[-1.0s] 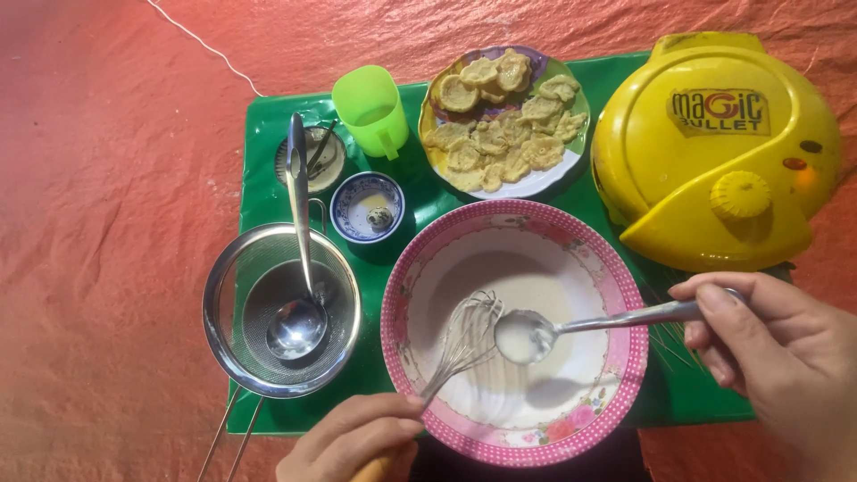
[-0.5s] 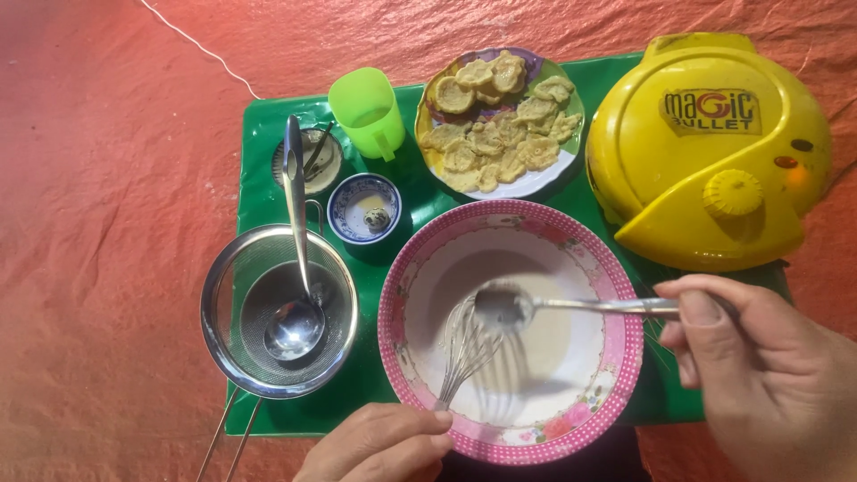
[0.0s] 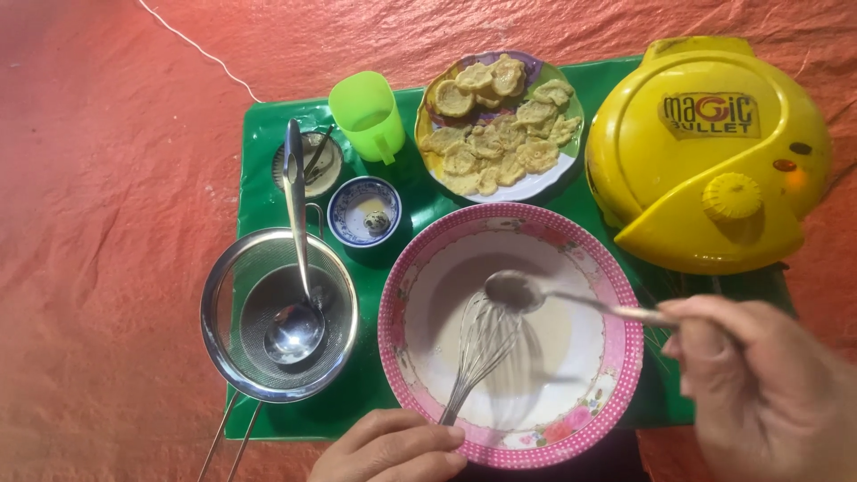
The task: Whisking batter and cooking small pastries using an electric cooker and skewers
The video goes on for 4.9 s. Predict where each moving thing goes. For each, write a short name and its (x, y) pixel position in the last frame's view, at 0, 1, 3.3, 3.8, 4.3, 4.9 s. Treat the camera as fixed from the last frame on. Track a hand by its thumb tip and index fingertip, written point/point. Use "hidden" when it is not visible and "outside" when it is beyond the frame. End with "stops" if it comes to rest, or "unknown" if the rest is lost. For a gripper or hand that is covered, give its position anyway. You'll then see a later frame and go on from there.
wire whisk with wooden handle: (463, 383) (464, 384) hidden (421, 374) (463, 433) (497, 385)
long-handled metal spoon: (596, 305) (591, 288) (609, 298) (598, 278) (600, 277) (609, 278)
left hand: (464, 476)/(468, 452) outside/(461, 472) unknown
right hand: (695, 328)/(664, 299) (645, 301)/(635, 283) (704, 292)/(679, 287) (657, 295)/(643, 283) (680, 287)/(660, 281) (713, 295)/(688, 284)

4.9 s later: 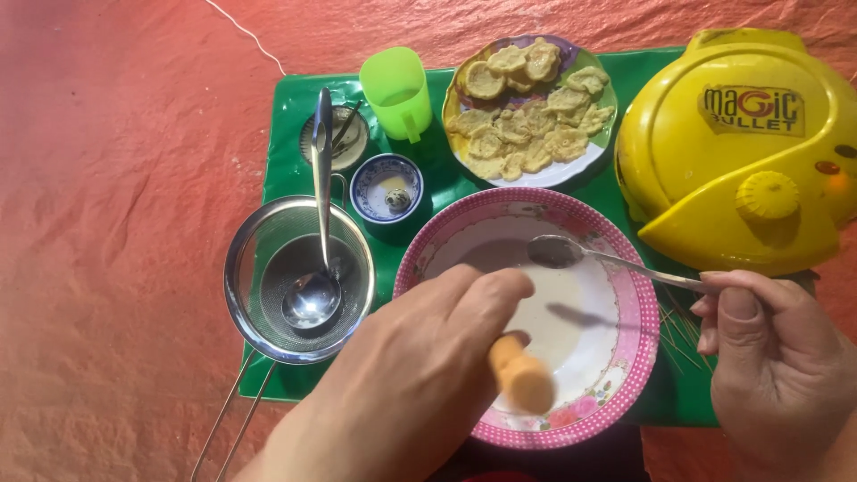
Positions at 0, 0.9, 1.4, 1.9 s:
wire whisk with wooden handle: (509, 353) (507, 346) (486, 339) (452, 331)
long-handled metal spoon: (629, 266) (638, 255) (607, 287) (600, 269)
left hand: (497, 337)/(525, 293) (491, 387)/(493, 371) (486, 388)/(480, 370) (442, 395)/(449, 379)
right hand: (737, 288)/(711, 277) (689, 246)/(676, 243) (646, 270)/(637, 269) (675, 260)/(657, 257)

